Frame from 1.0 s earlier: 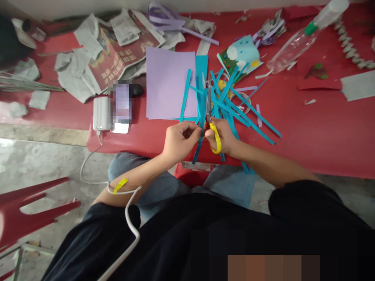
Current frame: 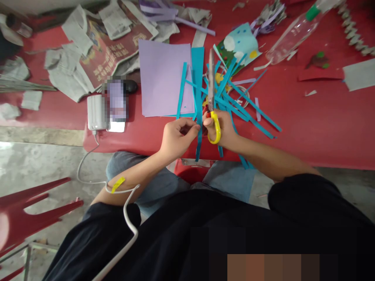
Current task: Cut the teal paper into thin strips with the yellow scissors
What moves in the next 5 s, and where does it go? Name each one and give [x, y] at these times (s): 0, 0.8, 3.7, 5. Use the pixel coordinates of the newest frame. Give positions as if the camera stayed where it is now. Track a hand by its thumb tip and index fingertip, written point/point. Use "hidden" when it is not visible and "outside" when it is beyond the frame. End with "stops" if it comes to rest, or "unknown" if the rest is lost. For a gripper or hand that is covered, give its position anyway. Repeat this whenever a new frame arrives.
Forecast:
yellow and red handled scissors: [211, 101] [213, 101] [188, 125] hidden
long teal paper strip: [200, 121] [187, 106] [160, 99] [172, 99]
left hand: [199, 126]/[197, 130] [189, 111]/[186, 117] [161, 102]/[152, 90] [180, 108]/[176, 112]
right hand: [199, 119]/[208, 128] [187, 129]/[206, 125] [188, 143]/[196, 145] unknown

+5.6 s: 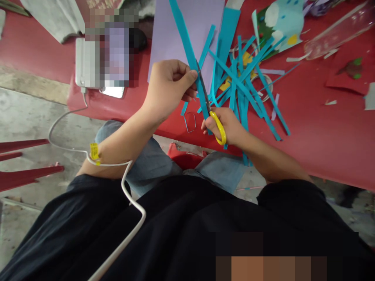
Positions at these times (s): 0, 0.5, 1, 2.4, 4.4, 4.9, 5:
long teal paper strip: [193, 66] [194, 69] [195, 72] [196, 73] [198, 73] [201, 79] [201, 79]
left hand: [196, 73]/[195, 82] [197, 75]/[194, 86] [196, 79]/[197, 87] [199, 83]/[196, 94] [199, 82]/[194, 97] [205, 87]/[199, 100] [206, 87]/[199, 100]
right hand: [199, 121]/[209, 129] [200, 120]/[211, 129] [201, 118]/[211, 130] [208, 122]/[207, 130] [211, 124]/[207, 131] [208, 121]/[206, 131] [208, 121]/[206, 131]

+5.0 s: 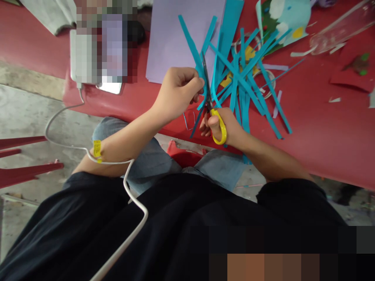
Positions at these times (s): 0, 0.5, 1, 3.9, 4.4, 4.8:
yellow and red handled scissors: [210, 101] [209, 101] hidden hidden [208, 102] [220, 95]
long teal paper strip: [201, 74] [199, 70] [199, 73] [197, 74] [202, 83] [202, 85]
left hand: [206, 83]/[199, 97] [202, 83]/[196, 95] [200, 84]/[195, 97] [196, 73]/[189, 89] [202, 81]/[193, 98] [201, 82]/[194, 98]

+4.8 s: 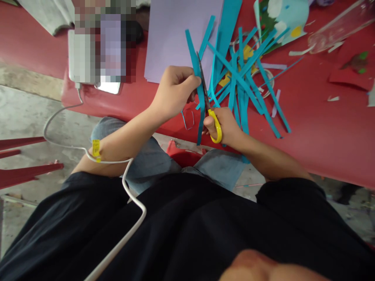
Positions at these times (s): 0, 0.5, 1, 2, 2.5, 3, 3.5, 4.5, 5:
yellow and red handled scissors: [218, 94] [234, 83] [227, 88] [227, 75] [225, 77] [229, 77] [224, 87] [230, 85] [218, 92]
long teal paper strip: [199, 84] [197, 76] [185, 61] [195, 47] [182, 50] [184, 48] [191, 54] [192, 53] [190, 51]
left hand: [199, 81]/[192, 97] [196, 73]/[191, 90] [180, 46]/[177, 62] [204, 78]/[210, 69] [211, 77]/[212, 77] [196, 75]/[193, 83] [197, 70]/[195, 84] [201, 74]/[195, 83] [194, 68]/[192, 79]

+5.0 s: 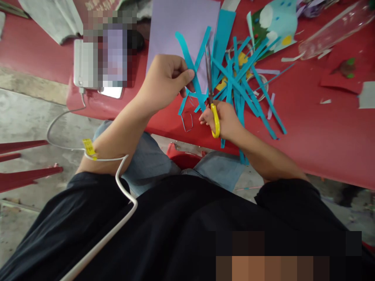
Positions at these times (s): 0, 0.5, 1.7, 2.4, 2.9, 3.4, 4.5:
yellow and red handled scissors: [215, 96] [206, 102] [203, 104] [202, 104] [202, 104] [201, 103] [199, 105]
long teal paper strip: [188, 59] [186, 61] [184, 65] [177, 60] [181, 64] [180, 64] [167, 57]
left hand: [192, 74]/[190, 84] [190, 67]/[186, 81] [186, 78]/[187, 86] [177, 71]/[179, 80] [182, 77]/[183, 86] [180, 77]/[182, 85] [160, 57]/[162, 63]

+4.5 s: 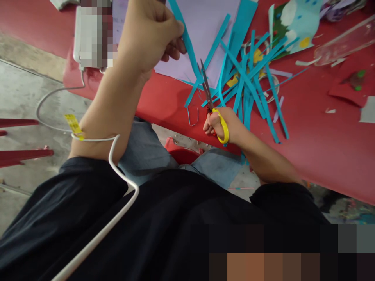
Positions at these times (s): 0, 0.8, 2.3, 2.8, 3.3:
long teal paper strip: [186, 37] [187, 40] [204, 52] [203, 61] [204, 60]
left hand: [176, 37]/[179, 43] [177, 36]/[179, 44] [201, 67]/[201, 74] [200, 67]/[199, 75] [201, 72]/[200, 81]

